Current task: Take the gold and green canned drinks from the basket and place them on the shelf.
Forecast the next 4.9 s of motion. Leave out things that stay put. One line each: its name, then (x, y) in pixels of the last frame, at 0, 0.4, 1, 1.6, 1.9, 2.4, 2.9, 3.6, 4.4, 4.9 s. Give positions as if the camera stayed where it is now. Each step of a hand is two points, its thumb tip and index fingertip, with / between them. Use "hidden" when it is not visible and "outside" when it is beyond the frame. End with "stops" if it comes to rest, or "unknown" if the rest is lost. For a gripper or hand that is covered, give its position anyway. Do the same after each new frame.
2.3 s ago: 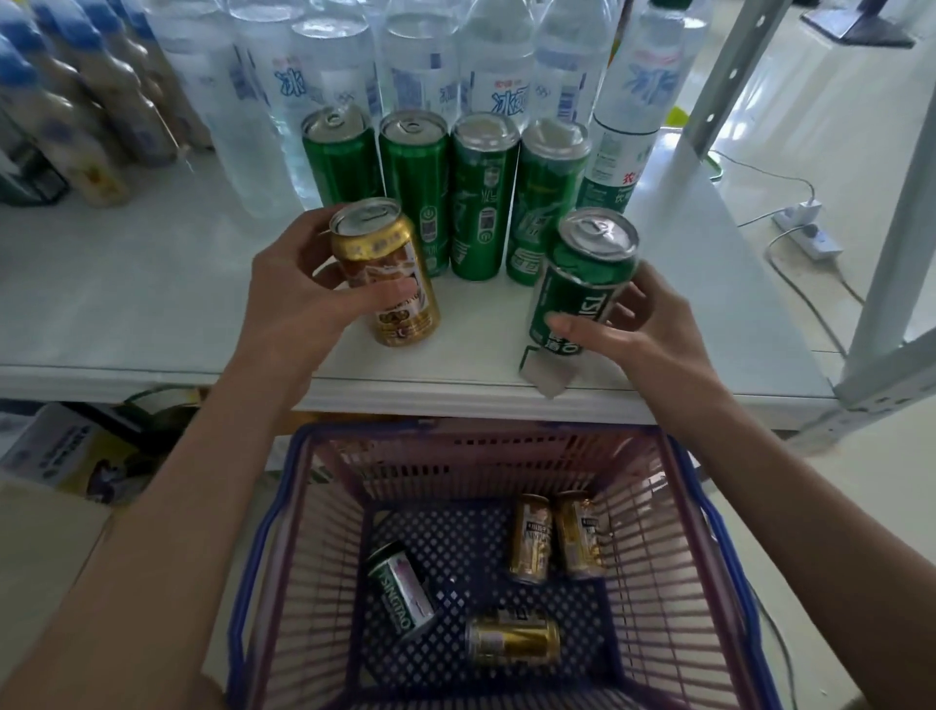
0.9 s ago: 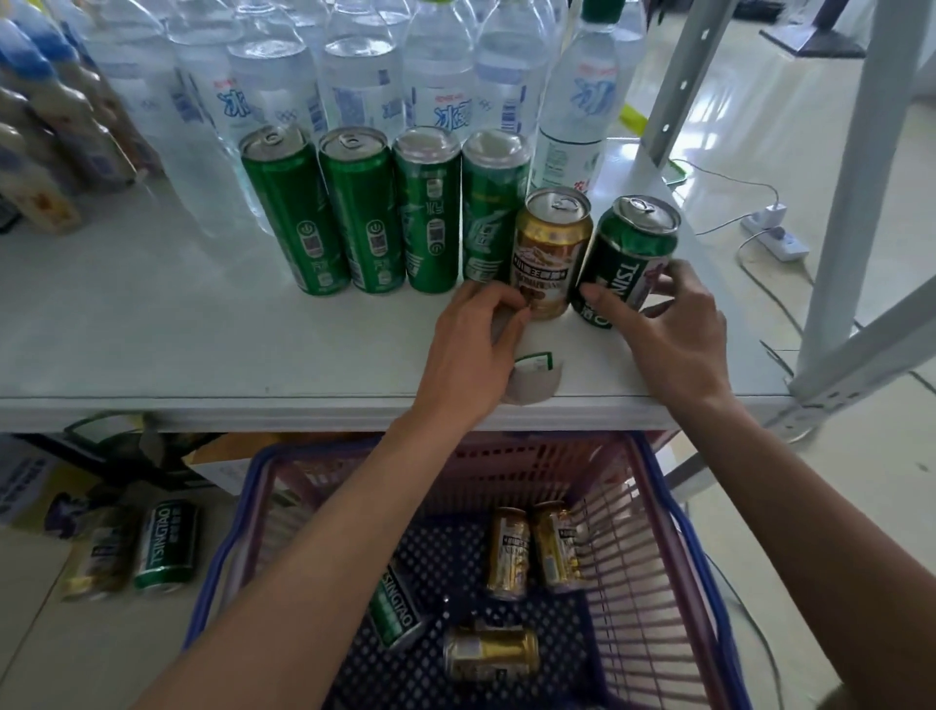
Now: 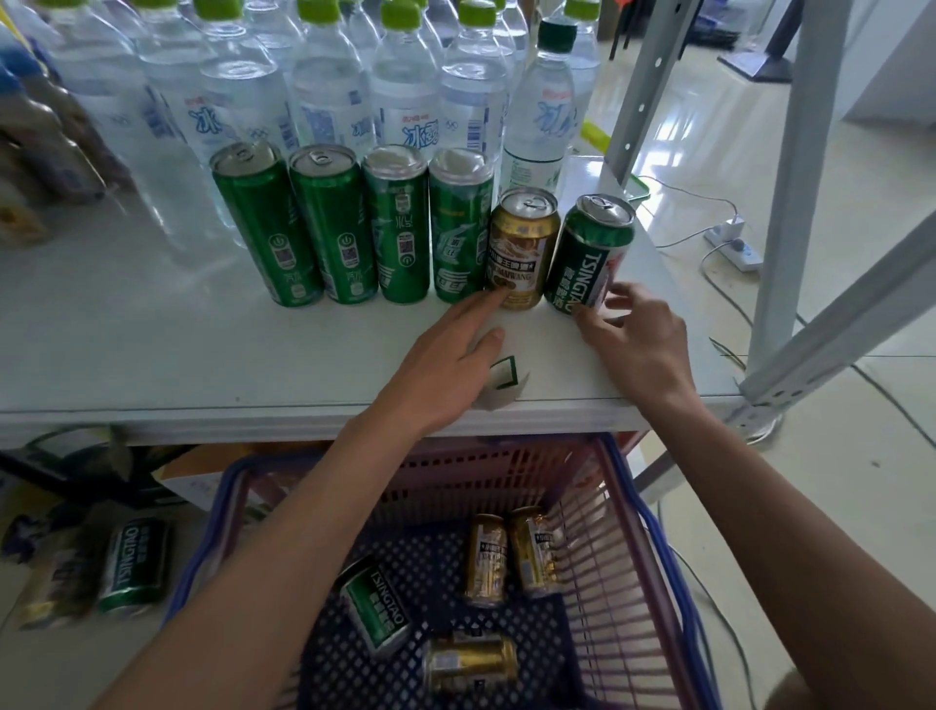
green Tsingtao can: (374, 606) (374, 606) (374, 606) (374, 606) (374, 606) (387, 596) (372, 575) (304, 360) (261, 313) (255, 285)
gold drink can: (469, 663) (469, 663) (469, 663) (469, 663) (469, 663) (459, 660) (423, 633) (422, 396) (359, 306) (346, 285)
left hand: (497, 326)/(502, 281) (486, 339)/(498, 311) (436, 353)/(461, 341) (391, 454)/(380, 487) (368, 539)/(360, 558) (415, 583)/(388, 602) (401, 609)/(362, 530) (329, 411)/(322, 309) (307, 360)/(271, 303) (293, 334)/(263, 286)
right hand: (576, 300)/(600, 283) (554, 333)/(540, 299) (548, 336)/(540, 314) (517, 372)/(519, 390) (500, 571)/(511, 588) (481, 693)/(470, 628) (444, 663)/(457, 614) (432, 396)/(409, 309) (313, 342)/(363, 289) (326, 337)/(352, 291)

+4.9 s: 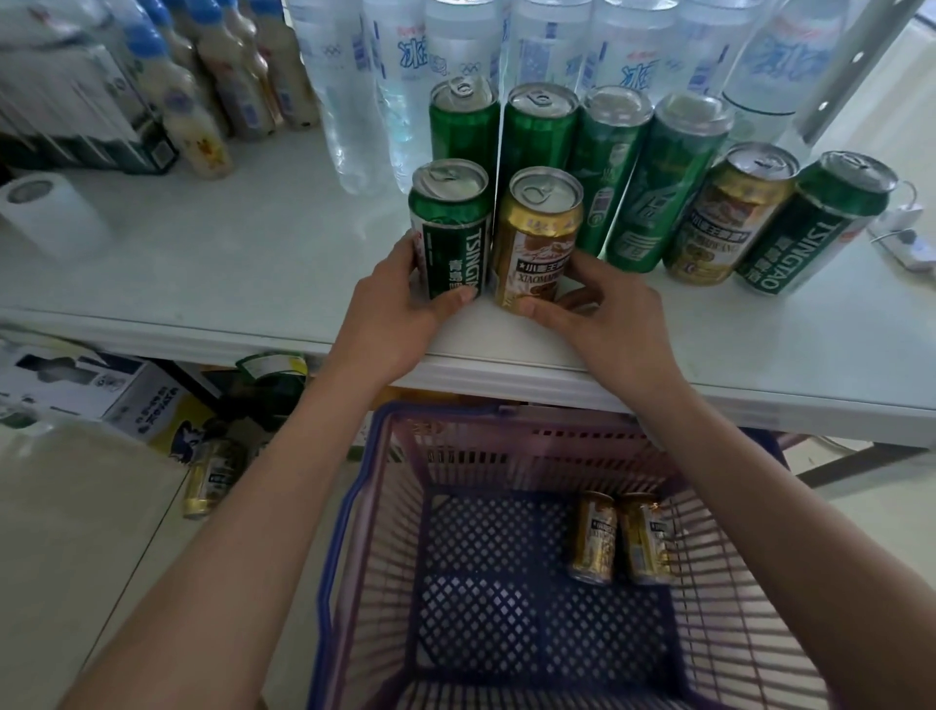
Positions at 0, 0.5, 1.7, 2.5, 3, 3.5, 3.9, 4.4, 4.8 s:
gold drink can: (592, 537) (592, 537) (586, 536) (514, 509) (624, 388) (618, 279) (616, 264) (608, 254) (605, 247)
gold drink can: (646, 539) (646, 539) (635, 551) (652, 519) (787, 295) (729, 274) (693, 257) (687, 244) (682, 242)
left hand: (475, 287)/(443, 234) (468, 309)/(412, 256) (605, 552)/(580, 520) (527, 547)/(526, 463) (617, 450)/(621, 340) (653, 331)/(607, 238) (642, 317)/(579, 330) (603, 310)/(587, 319) (605, 302)/(572, 306)
right hand: (516, 293)/(537, 247) (524, 310)/(548, 268) (628, 571)/(645, 525) (645, 593)/(627, 460) (736, 343)/(778, 282) (680, 313)/(749, 257) (667, 320)/(712, 279) (694, 304)/(701, 289) (675, 311)/(704, 255)

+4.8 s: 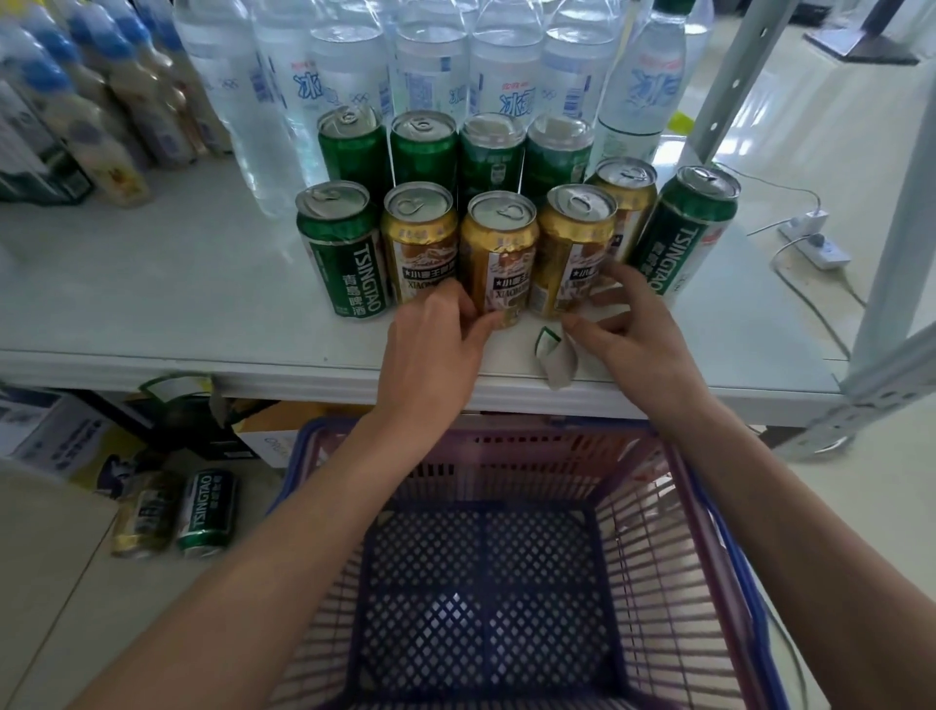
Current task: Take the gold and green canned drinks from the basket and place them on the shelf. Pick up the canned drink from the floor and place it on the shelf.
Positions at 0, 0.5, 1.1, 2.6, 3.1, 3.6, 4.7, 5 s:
gold drink can: (146, 514) (146, 514) hidden hidden hidden hidden (127, 528) (136, 554)
left hand: (499, 308)/(472, 314) (492, 306)/(470, 313) (364, 223)/(289, 208) (380, 305)/(338, 245) (384, 306)/(347, 252) (322, 327)/(294, 307) (143, 528)/(131, 477) (124, 541)/(164, 496)
right hand: (567, 313)/(591, 262) (569, 325)/(593, 266) (559, 305)/(590, 260) (645, 263)/(726, 175) (629, 294)/(700, 247) (485, 375)/(500, 363) (188, 529)/(171, 514) (206, 534)/(187, 512)

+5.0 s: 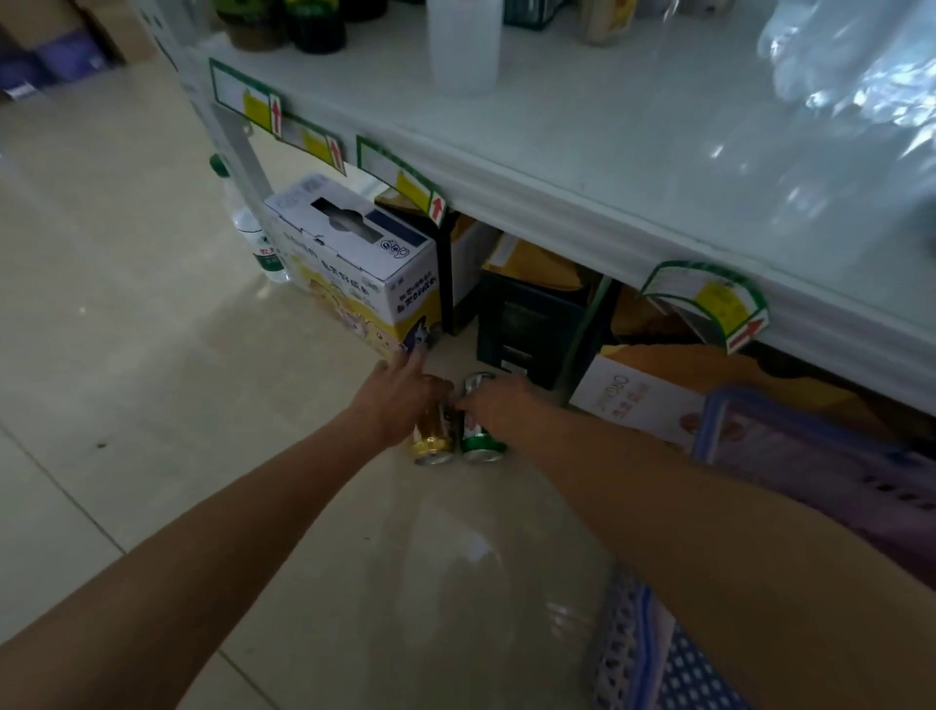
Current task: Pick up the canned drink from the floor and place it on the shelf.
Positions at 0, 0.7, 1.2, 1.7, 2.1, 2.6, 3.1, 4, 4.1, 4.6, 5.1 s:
gold drink can: (430, 426) (432, 390) (860, 280) outside outside outside outside outside outside outside outside
green Tsingtao can: (481, 419) (518, 367) outside hidden hidden hidden outside outside outside outside outside
left hand: (410, 404)/(450, 378) (450, 433)/(437, 369) (879, 364)/(860, 220) outside outside outside outside outside outside outside outside
right hand: (477, 435)/(457, 402) (515, 415)/(517, 349) outside outside unknown

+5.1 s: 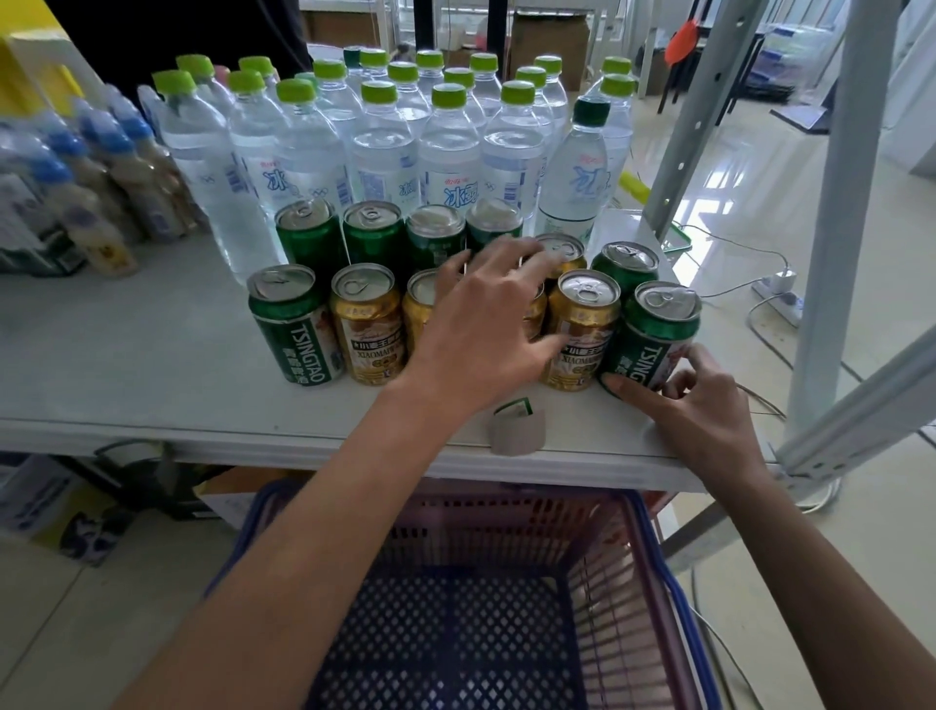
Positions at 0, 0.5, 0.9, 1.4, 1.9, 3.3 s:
gold drink can: (526, 315) (522, 319) (516, 338) stops
left hand: (569, 334)/(562, 250) (570, 332)/(561, 250) (532, 331)/(542, 266) (600, 334)/(594, 268) (579, 356)/(563, 263) (305, 383)/(266, 390)
right hand: (613, 377)/(650, 357) (614, 376)/(648, 355) (614, 377)/(648, 359) (615, 377)/(645, 355) (618, 380)/(646, 356) (608, 396)/(656, 359)

